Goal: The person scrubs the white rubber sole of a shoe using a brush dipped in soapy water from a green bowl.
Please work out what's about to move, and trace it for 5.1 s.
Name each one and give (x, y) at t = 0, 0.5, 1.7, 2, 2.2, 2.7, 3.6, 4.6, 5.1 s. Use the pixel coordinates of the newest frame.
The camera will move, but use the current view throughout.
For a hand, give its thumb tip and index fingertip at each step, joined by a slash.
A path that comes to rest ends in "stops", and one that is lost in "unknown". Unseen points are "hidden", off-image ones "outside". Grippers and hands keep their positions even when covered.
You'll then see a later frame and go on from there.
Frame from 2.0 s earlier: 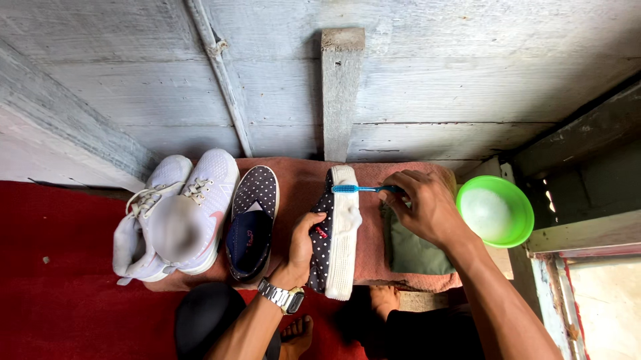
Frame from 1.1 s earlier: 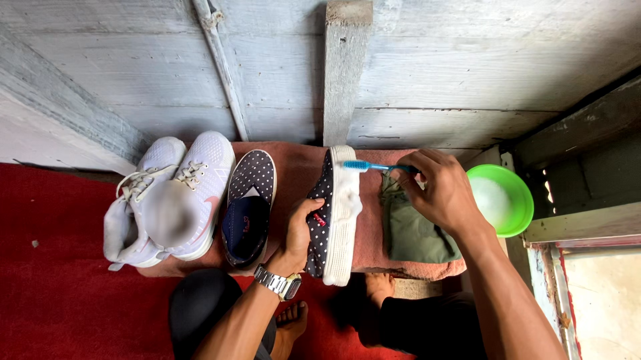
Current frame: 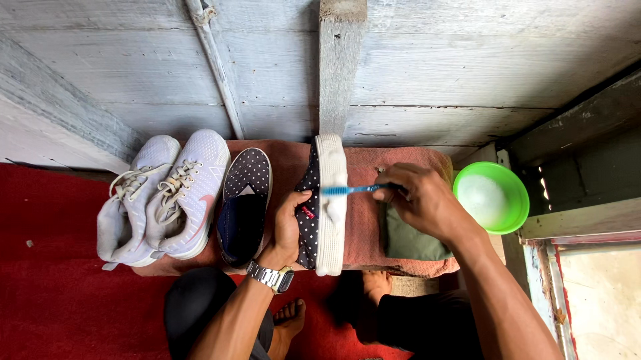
navy polka-dot slip-on shoe with white sole: (324, 206) (327, 208) (335, 214) (337, 215) (336, 216) (339, 217) (336, 213) (331, 209) (329, 209)
blue toothbrush: (361, 189) (372, 163) (386, 154) (386, 156) (377, 170) (390, 149) (386, 153) (368, 176) (370, 172)
left hand: (302, 189)/(304, 197) (315, 195)/(313, 201) (325, 211)/(317, 222) (325, 213)/(320, 222) (322, 213)/(317, 222) (327, 219)/(320, 229) (327, 213)/(319, 223) (324, 203)/(321, 212) (318, 201)/(313, 211)
right hand: (377, 186)/(377, 181) (382, 180)/(379, 178) (397, 159)/(399, 156) (398, 164)/(397, 162) (392, 171)/(391, 173) (404, 159)/(406, 159) (402, 162)/(403, 165) (383, 173)/(386, 173) (384, 172)/(388, 172)

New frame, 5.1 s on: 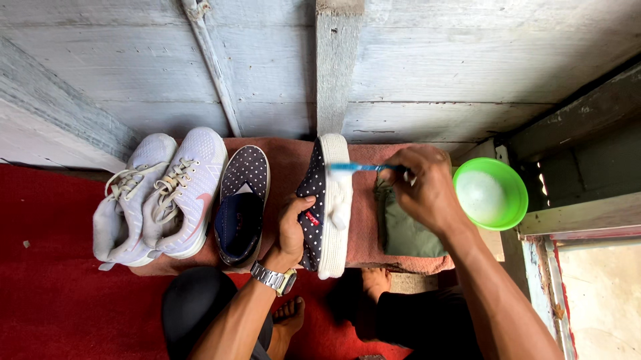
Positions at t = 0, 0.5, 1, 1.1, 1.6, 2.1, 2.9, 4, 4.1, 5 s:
blue toothbrush: (368, 167) (368, 167) (357, 185) (366, 167) (372, 155) (377, 150) (360, 172) (377, 158) (368, 169) (359, 179)
right hand: (382, 167)/(386, 167) (382, 172)/(383, 171) (373, 182)/(375, 181) (382, 175)/(381, 174) (387, 158)/(387, 161) (388, 156)/(394, 160) (377, 172)/(380, 172) (391, 161)/(394, 161) (382, 167)/(386, 168) (373, 175)/(377, 176)

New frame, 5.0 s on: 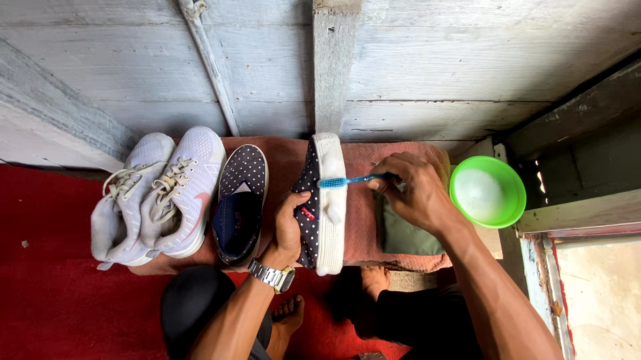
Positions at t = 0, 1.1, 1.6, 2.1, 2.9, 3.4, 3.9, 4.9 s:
blue toothbrush: (357, 180) (370, 157) (362, 174) (359, 168) (351, 189) (347, 215) (379, 202) (494, 203)
left hand: (314, 191)/(306, 206) (318, 192)/(310, 209) (305, 190)/(305, 201) (299, 187)/(302, 195) (301, 184)/(302, 193) (300, 183)/(301, 193) (307, 186)/(306, 195) (312, 187)/(312, 191)
right hand: (371, 176)/(374, 177) (383, 161)/(386, 162) (380, 170)/(378, 172) (378, 172)/(372, 178) (365, 191)/(366, 190) (366, 210)/(360, 211) (404, 221)/(389, 217) (512, 224)/(506, 213)

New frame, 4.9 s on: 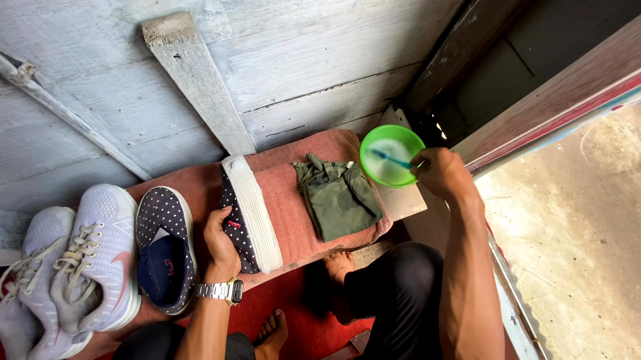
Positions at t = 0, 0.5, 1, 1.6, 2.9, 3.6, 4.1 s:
blue toothbrush: (398, 162) (402, 155) (403, 140) (328, 196) (267, 202) (268, 193) (268, 207)
right hand: (417, 175)/(411, 167) (424, 168)/(417, 164) (422, 158)/(416, 158) (354, 199)/(350, 190) (285, 195)/(279, 198) (284, 189)/(278, 188) (283, 196)/(281, 197)

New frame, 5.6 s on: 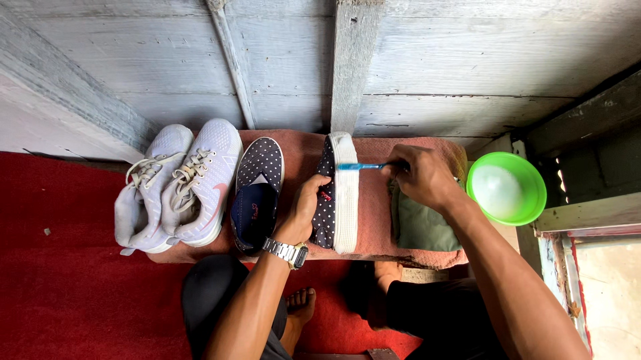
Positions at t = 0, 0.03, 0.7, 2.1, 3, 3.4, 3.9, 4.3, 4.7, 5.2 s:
blue toothbrush: (369, 166) (368, 165) (368, 174) (367, 200) (367, 202) (371, 177) (371, 151) (366, 182) (376, 172) (371, 186)
left hand: (329, 176)/(328, 185) (330, 176)/(328, 185) (332, 177)/(330, 185) (327, 177)/(333, 181) (325, 175)/(328, 180) (322, 176)/(325, 181) (316, 176)/(323, 179) (313, 174)/(319, 175) (319, 181)/(323, 184) (322, 180)/(326, 186)
right hand: (387, 175)/(386, 171) (387, 173)/(387, 171) (386, 173)/(387, 172) (384, 200)/(382, 198) (382, 199)/(380, 198) (387, 190)/(387, 190) (389, 161)/(386, 169) (378, 191)/(381, 192) (400, 178)/(392, 181) (392, 185)/(388, 184)

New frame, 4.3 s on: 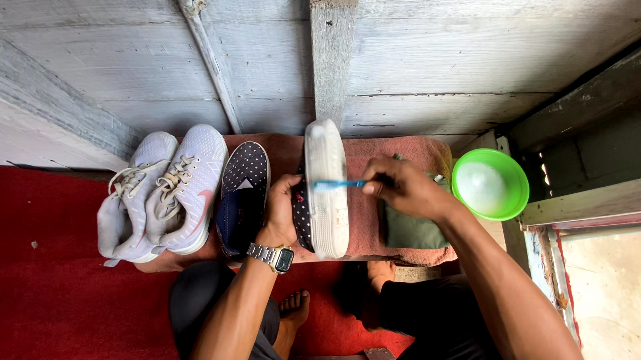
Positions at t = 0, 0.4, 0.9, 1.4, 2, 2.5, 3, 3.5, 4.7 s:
blue toothbrush: (350, 183) (359, 173) (355, 187) (358, 175) (357, 178) (353, 200) (355, 192) (356, 204) (349, 222)
left hand: (298, 177)/(304, 178) (305, 184)/(310, 187) (308, 182)/(313, 188) (304, 182)/(306, 186) (305, 178)/(307, 184) stops
right hand: (361, 192)/(364, 193) (383, 178)/(376, 181) (376, 185)/(372, 185) (381, 176)/(373, 180) (379, 182)/(373, 181) (375, 198)/(370, 198) (377, 191)/(372, 192) (375, 203)/(371, 202) (365, 208)/(359, 208)

